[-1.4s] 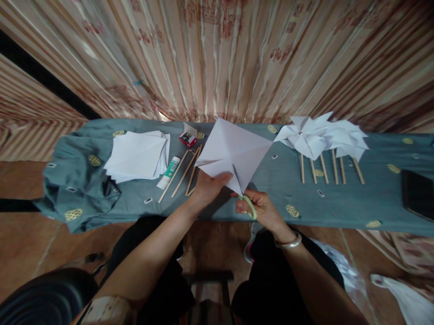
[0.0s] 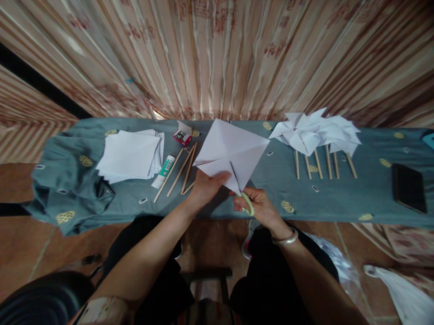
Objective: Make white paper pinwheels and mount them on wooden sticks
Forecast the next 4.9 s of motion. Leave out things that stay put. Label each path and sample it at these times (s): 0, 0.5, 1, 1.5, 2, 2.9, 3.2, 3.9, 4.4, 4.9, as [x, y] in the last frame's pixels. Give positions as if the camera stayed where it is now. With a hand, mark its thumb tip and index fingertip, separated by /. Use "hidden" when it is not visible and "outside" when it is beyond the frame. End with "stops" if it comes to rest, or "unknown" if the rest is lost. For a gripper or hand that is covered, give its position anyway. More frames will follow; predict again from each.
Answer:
white paper square with diagonal slits: [231, 154] [229, 155] [211, 148] [228, 176] [231, 179] [214, 142] [207, 136] [215, 141] stops
scissors with pale green handles: [241, 191] [240, 193] [255, 191] [275, 171] [269, 175] [255, 174] [239, 191] stops
left hand: [230, 173]/[226, 168] [229, 173]/[225, 168] [215, 165]/[212, 160] [221, 184]/[224, 180] [226, 183]/[223, 180] [219, 159]/[212, 145] [211, 153]/[204, 138] [219, 160]/[210, 145] [219, 160]/[213, 151] [216, 160]/[212, 156]
right hand: [232, 202]/[232, 199] [231, 203]/[229, 199] [252, 199]/[246, 198] [261, 176]/[261, 171] [253, 186]/[253, 179] [250, 177]/[240, 175] [238, 202]/[228, 196] [236, 200]/[227, 197] [233, 203]/[226, 200] [234, 204]/[227, 201]

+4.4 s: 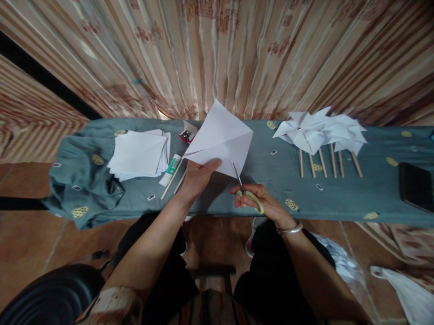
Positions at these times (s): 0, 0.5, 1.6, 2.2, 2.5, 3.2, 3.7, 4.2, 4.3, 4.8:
white paper square with diagonal slits: [220, 142] [220, 142] [223, 146] [225, 147] [224, 148] [228, 152] [230, 153] [229, 152] [228, 152] [211, 142]
left hand: [225, 158]/[219, 150] [222, 158]/[218, 154] [226, 163]/[221, 154] [226, 165]/[222, 156] [227, 166]/[222, 156] [228, 169]/[224, 165] [228, 171]/[224, 166] [229, 171]/[224, 164] [229, 171]/[224, 164] [216, 158]/[212, 147]
right hand: [238, 199]/[231, 197] [239, 200]/[232, 197] [236, 201]/[234, 198] [235, 200]/[234, 196] [235, 198]/[233, 196] [235, 199]/[235, 197] [235, 198]/[234, 197] [234, 198]/[234, 196] [233, 197]/[234, 197] [245, 211]/[242, 207]

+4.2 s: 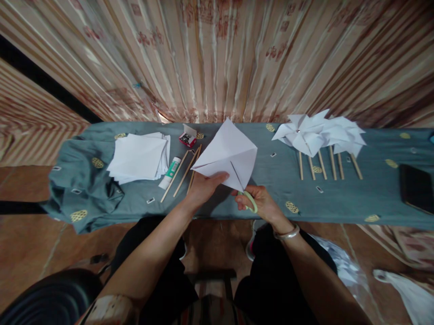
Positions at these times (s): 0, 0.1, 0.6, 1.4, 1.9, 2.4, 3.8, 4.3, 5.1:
white paper square with diagonal slits: [228, 155] [227, 155] [210, 145] [240, 187] [241, 172] [240, 169] [221, 144] stops
scissors with pale green handles: [243, 190] [243, 190] [247, 198] [273, 178] [273, 170] [273, 170] [242, 189] stops
left hand: [228, 173]/[223, 167] [228, 174]/[223, 167] [215, 161]/[212, 150] [233, 195]/[233, 186] unknown
right hand: [233, 201]/[234, 199] [233, 200]/[233, 200] [244, 214]/[242, 210] [258, 187]/[260, 182] [257, 174]/[262, 173] [254, 174]/[258, 170] [237, 199]/[230, 197] [235, 201]/[231, 199] [234, 202]/[233, 200]

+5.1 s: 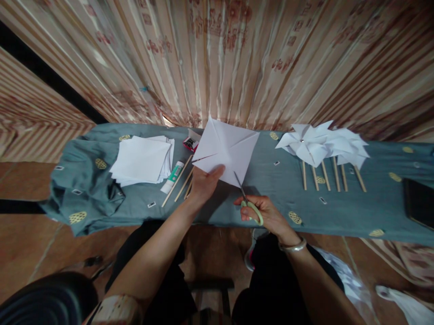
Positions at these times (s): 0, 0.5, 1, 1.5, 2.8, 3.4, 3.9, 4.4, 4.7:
white paper square with diagonal slits: [225, 150] [229, 154] [231, 155] [233, 157] stops
left hand: [226, 165]/[217, 151] [227, 168]/[223, 161] [229, 170]/[225, 166] [230, 172]/[225, 167] [232, 175]/[228, 169] [233, 177]/[230, 172] [233, 178]/[229, 173] [231, 179]/[229, 173] [231, 176]/[227, 170]

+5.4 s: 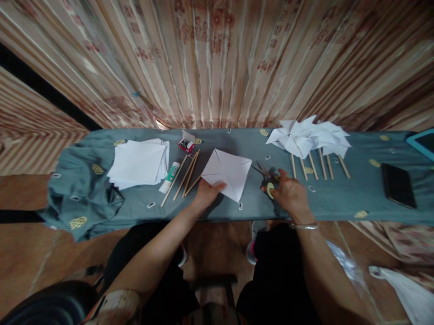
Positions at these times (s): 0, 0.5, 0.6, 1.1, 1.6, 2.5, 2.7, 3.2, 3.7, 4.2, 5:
green and white glue stick: [170, 177] [170, 177] [170, 177] [170, 177] [170, 177] [170, 177] [170, 177] [169, 174] [168, 171] [215, 180] [238, 166]
left hand: [225, 184]/[222, 173] [213, 191]/[205, 167] [209, 192]/[205, 170] [200, 188]/[206, 177] [215, 195]/[222, 184] [195, 183]/[197, 184] [206, 190]/[210, 189] [184, 172]/[187, 166] [174, 173]/[174, 162] [219, 183]/[224, 183] [218, 188]/[228, 181]
right hand: [266, 185]/[280, 171] [268, 181]/[276, 172] [269, 180]/[275, 173] [222, 187]/[224, 170] [220, 186]/[223, 171] [236, 160]/[231, 167] [235, 158]/[232, 163] [226, 166]/[224, 165] [223, 169]/[221, 167] [223, 170]/[220, 170] [240, 162]/[241, 167]

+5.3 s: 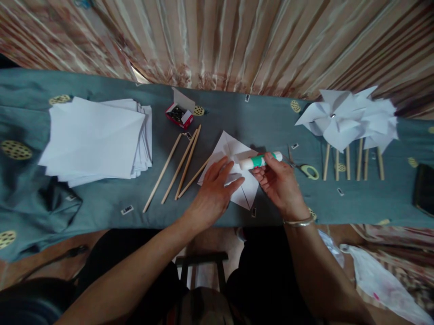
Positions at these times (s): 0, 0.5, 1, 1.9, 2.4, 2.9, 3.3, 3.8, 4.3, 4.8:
green and white glue stick: [260, 161] [260, 163] [253, 169] [250, 174] [254, 174] [254, 171] [250, 170] [250, 174] [275, 166] [288, 169]
left hand: [228, 190]/[243, 181] [230, 190]/[241, 183] [230, 190]/[242, 183] [230, 191]/[243, 180] [231, 190]/[241, 183] [230, 190]/[241, 183] [230, 191]/[241, 182] [230, 191]/[243, 181] [228, 191]/[241, 184] [219, 177]/[218, 154]
right hand: [264, 153]/[260, 160] [262, 162]/[262, 160] [249, 172]/[253, 162] [244, 178]/[249, 167] [247, 177]/[253, 166] [247, 175]/[253, 164] [244, 175]/[250, 163] [243, 177]/[249, 166] [273, 165]/[274, 161] [301, 162]/[286, 168]

